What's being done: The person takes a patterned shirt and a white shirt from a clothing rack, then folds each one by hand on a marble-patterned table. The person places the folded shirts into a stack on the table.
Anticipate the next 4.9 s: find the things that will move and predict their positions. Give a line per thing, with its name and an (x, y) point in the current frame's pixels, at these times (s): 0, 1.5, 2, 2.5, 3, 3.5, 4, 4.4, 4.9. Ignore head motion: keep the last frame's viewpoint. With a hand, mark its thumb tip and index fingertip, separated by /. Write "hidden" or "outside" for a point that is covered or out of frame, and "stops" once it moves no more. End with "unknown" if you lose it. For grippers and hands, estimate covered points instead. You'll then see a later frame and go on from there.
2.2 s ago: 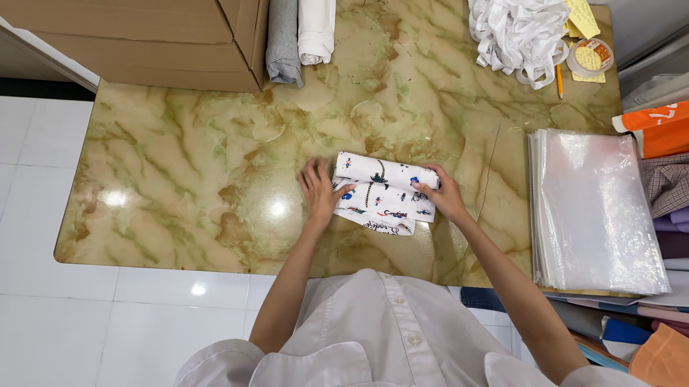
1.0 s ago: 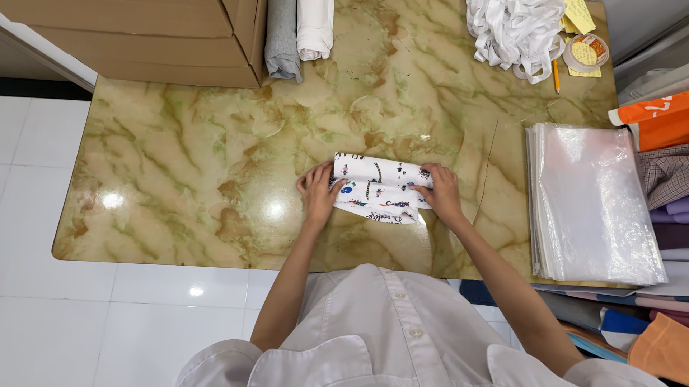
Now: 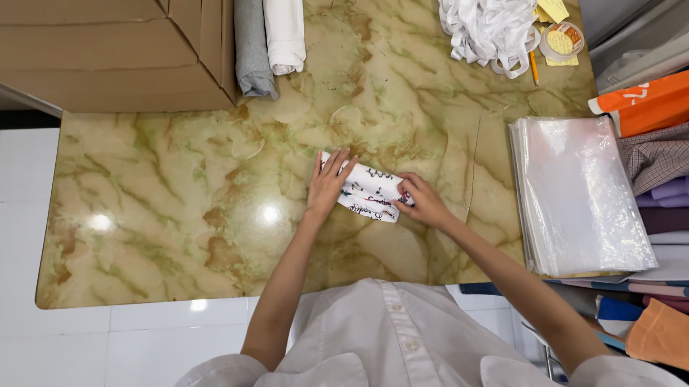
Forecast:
white patterned shirt: (368, 187) (354, 167) (346, 138) (320, 65) (276, 6) (277, 11) (269, 9) stops
left hand: (340, 178)/(356, 159) (369, 173)/(354, 179) (367, 146)/(356, 149) (323, 57)/(308, 61) (285, 14)/outside (287, 19)/(260, 14) (317, 62)/(304, 56) (435, 85)/(437, 80) outside
right hand: (392, 202)/(403, 193) (378, 205)/(382, 186) (361, 180)/(361, 155) (368, 133)/(378, 106) (375, 129)/(381, 101) (378, 128)/(381, 107) (468, 95)/(462, 88) (639, 159)/(631, 150) outside

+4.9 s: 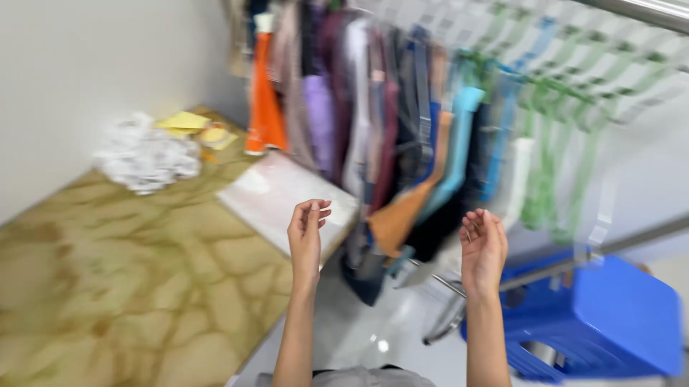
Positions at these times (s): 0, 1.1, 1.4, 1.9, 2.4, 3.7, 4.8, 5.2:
plain white shirt: (515, 185) (527, 207) (536, 220) (533, 228) (533, 260) (493, 325) outside outside
left hand: (315, 205)/(323, 203) (544, 225)/(526, 227) (559, 258)/(544, 259) (546, 267)/(552, 253) (580, 230)/(557, 210) (468, 273)/(455, 257) outside outside
right hand: (488, 215)/(481, 214) (532, 236)/(540, 224) (559, 236)/(552, 223) (545, 232)/(544, 243) (551, 255)/(553, 264) (498, 285)/(495, 280) outside outside

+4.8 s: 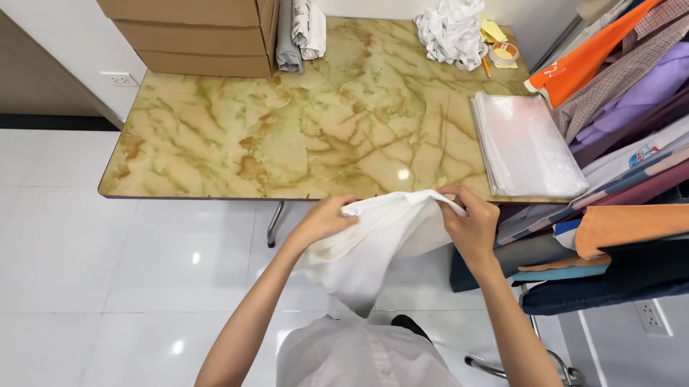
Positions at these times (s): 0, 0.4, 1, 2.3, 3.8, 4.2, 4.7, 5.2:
plain white shirt: (371, 242) (367, 236) (355, 223) (367, 217) (342, 251) (362, 248) (342, 230) (331, 250)
left hand: (357, 221)/(360, 209) (314, 199)/(316, 211) (310, 167)/(303, 173) (324, 152)/(321, 159) (325, 223)/(278, 194) (337, 218)/(330, 190) (356, 214)/(346, 203) (324, 200)/(312, 198)
right hand: (439, 196)/(438, 192) (438, 184)/(446, 185) (430, 226)/(427, 231) (411, 169)/(417, 173) (341, 228)/(329, 209) (378, 231)/(362, 206) (365, 230)/(369, 223) (359, 245)/(366, 240)

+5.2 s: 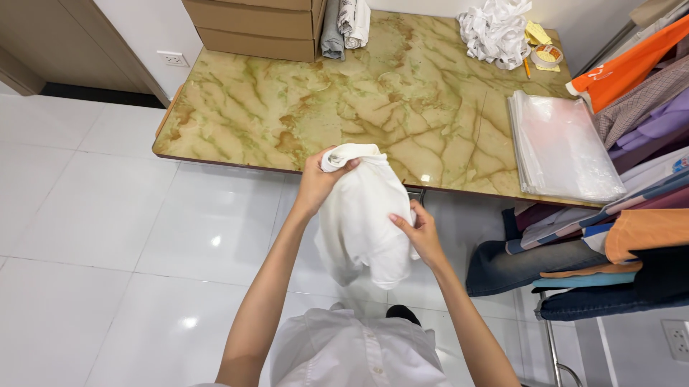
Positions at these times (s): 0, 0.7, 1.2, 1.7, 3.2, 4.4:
plain white shirt: (364, 215) (367, 212) (354, 197) (379, 152) (394, 128) (391, 121)
left hand: (364, 163)/(353, 161) (370, 164)/(359, 162) (348, 150)/(343, 148) (365, 97)/(359, 100) (418, 108)/(428, 101) (434, 122)/(430, 105)
right hand: (389, 217)/(396, 212) (395, 254)/(406, 254) (405, 212)/(416, 215) (429, 159)/(437, 162) (432, 112)/(440, 110) (448, 118)/(453, 123)

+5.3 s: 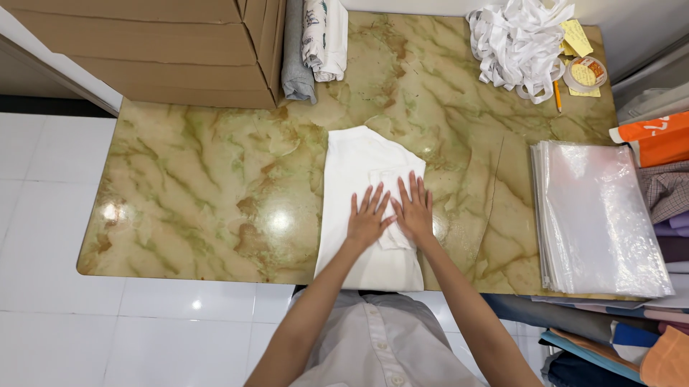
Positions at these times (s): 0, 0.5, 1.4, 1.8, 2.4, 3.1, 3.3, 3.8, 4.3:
plain white shirt: (370, 210) (372, 219) (381, 210) stops
left hand: (396, 215)/(390, 194) (341, 166)/(321, 162) (357, 121)/(348, 125) (351, 130)/(352, 140) (345, 159)/(344, 154) (346, 167)/(339, 162) (347, 158)/(334, 155) (366, 154)/(351, 153) (348, 169)/(345, 144)
right hand: (393, 199)/(398, 179) (411, 184)/(423, 180) (426, 153)/(430, 147) (432, 159)/(434, 152) (431, 165)/(429, 162) (425, 174)/(431, 173) (425, 173)/(436, 148) (414, 169)/(415, 159) (419, 170)/(418, 151)

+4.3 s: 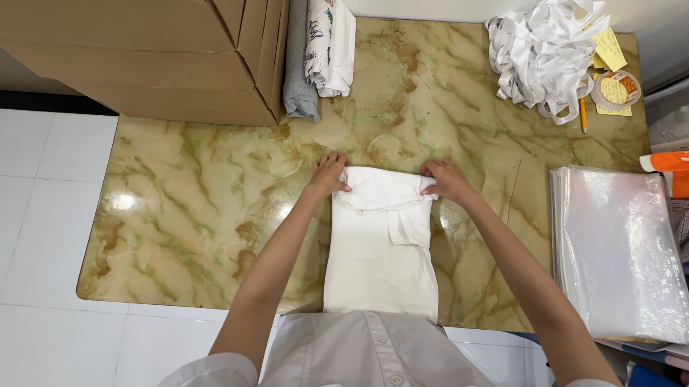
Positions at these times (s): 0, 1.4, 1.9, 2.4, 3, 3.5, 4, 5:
plain white shirt: (382, 241) (382, 245) (379, 258) (377, 265) (376, 269) stops
left hand: (349, 192)/(347, 165) (347, 212)/(336, 194) (331, 220)/(336, 214) (324, 234)/(331, 224) (314, 231)/(319, 222) (333, 238)/(323, 229) (368, 242)/(371, 222) (370, 245)/(367, 224)
right hand: (423, 196)/(423, 174) (423, 211)/(418, 189) (417, 237)/(420, 222) (414, 230)/(416, 218) (411, 245)/(414, 225) (414, 251)/(416, 245) (414, 247)/(416, 238) (398, 254)/(400, 227)

